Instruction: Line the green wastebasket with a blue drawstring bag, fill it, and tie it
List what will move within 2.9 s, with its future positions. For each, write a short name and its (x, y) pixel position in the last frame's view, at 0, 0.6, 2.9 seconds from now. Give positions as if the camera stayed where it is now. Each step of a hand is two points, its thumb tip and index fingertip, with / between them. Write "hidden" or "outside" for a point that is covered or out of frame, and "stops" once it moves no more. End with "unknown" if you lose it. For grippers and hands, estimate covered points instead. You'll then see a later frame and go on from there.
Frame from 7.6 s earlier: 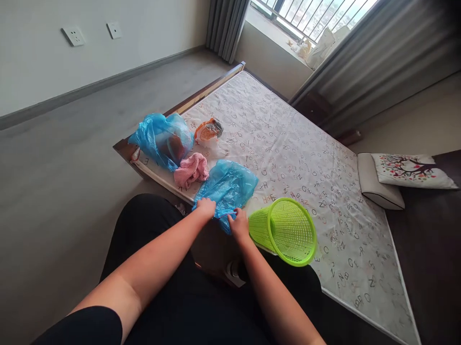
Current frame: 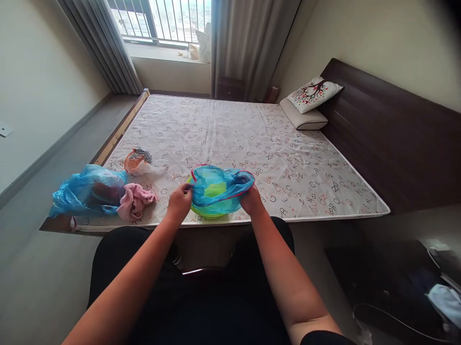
blue drawstring bag: (218, 190) (204, 195) (208, 203)
left hand: (193, 189)/(194, 188) (181, 203)/(181, 200) (188, 200)/(187, 199)

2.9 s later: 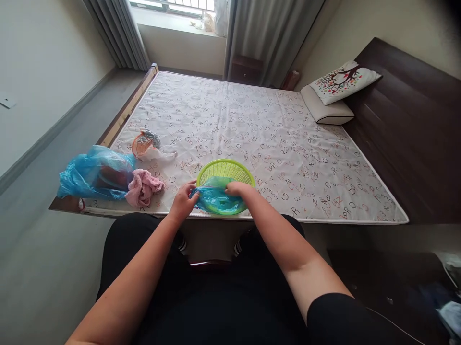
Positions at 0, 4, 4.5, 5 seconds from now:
blue drawstring bag: (218, 196) (222, 199) (214, 190) (215, 180)
left hand: (198, 192)/(197, 191) (199, 191)/(203, 183) (197, 178)/(196, 174) unknown
right hand: (227, 192)/(228, 194) (219, 194)/(222, 192) (256, 193)/(256, 189) (252, 195)/(252, 194)

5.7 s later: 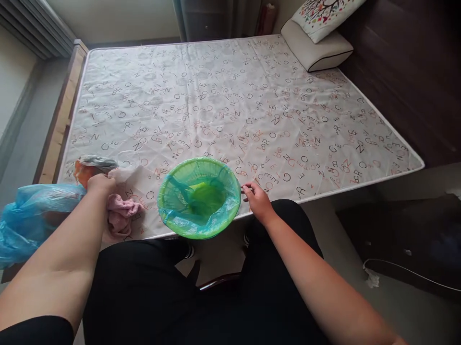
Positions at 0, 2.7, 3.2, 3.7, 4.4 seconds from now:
orange and clear plastic wrapper: (97, 171) (184, 223) (181, 238) (176, 232) (205, 187)
left hand: (116, 179)/(114, 180) (178, 215)/(193, 201) unknown
right hand: (243, 187)/(241, 189) (180, 229)/(176, 224) (175, 237)/(178, 240) (165, 249)/(158, 223) (207, 188)/(210, 169)

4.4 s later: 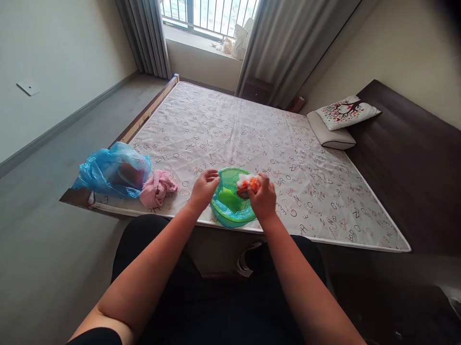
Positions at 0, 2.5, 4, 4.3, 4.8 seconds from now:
blue drawstring bag: (232, 199) (236, 197) (236, 194) stops
orange and clear plastic wrapper: (249, 185) (236, 197) stops
left hand: (224, 179)/(219, 173) (211, 190)/(207, 189) (216, 174)/(215, 170) (214, 174)/(217, 169) (212, 181)/(217, 171)
right hand: (250, 186)/(256, 174) (264, 208)/(266, 209) unknown

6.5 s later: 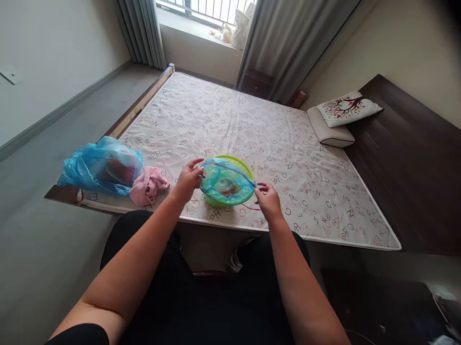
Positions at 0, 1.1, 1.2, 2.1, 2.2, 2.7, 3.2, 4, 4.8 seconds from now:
blue drawstring bag: (226, 183) (234, 181) (237, 192) (240, 192) (240, 193) (238, 194) (238, 195) (228, 191) (228, 188)
left hand: (207, 170)/(206, 160) (199, 157)/(194, 143) (232, 175)/(234, 160) (240, 193)/(241, 186) (240, 193)/(241, 175) (247, 197)/(252, 181) (235, 184)/(242, 183) (254, 203)/(251, 202) (256, 193)/(258, 184)
right hand: (253, 188)/(255, 185) (288, 182)/(290, 175) (256, 181)/(253, 158) (272, 161)/(273, 164) (267, 165)/(269, 168) (265, 167)/(266, 167) (265, 170)/(279, 161) (279, 170)/(277, 169) (255, 185)/(250, 179)

